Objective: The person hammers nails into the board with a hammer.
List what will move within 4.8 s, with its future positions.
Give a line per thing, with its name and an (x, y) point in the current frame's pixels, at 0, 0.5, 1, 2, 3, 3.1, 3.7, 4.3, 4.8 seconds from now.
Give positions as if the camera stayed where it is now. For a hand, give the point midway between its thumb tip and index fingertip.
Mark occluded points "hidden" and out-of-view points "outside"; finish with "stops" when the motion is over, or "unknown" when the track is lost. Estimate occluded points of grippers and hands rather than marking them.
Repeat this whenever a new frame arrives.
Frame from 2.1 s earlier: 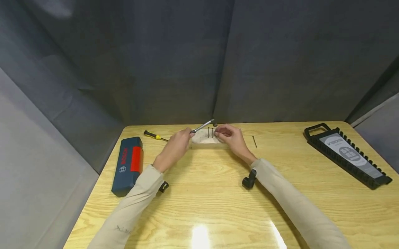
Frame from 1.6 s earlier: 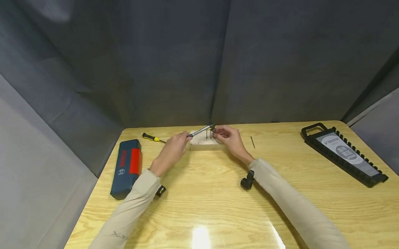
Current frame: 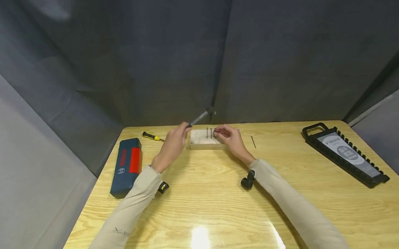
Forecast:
small claw hammer: (197, 120) (197, 132) (196, 115) (197, 123) (194, 129) stops
dark metal nail: (254, 142) (254, 142) (254, 142) (254, 142) (254, 142) (254, 142) (253, 141) (252, 131) (228, 131)
left hand: (196, 130) (195, 140) (197, 128) (196, 130) (194, 139) stops
right hand: (221, 132) (220, 132) (221, 132) (220, 132) (238, 128) (245, 128) (259, 143) (254, 133) (235, 127)

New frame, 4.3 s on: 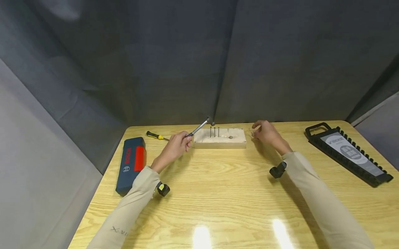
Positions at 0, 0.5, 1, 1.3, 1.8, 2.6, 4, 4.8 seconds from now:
small claw hammer: (196, 129) (197, 130) (197, 130) (198, 129) (201, 128) (205, 125) (208, 126) (208, 122)
dark metal nail: (255, 130) (231, 130) (223, 131) stops
left hand: (198, 139) (197, 139) (198, 139) (199, 139) (202, 138) (205, 134) (205, 134) (206, 131)
right hand: (257, 132) (238, 126) (229, 128) stops

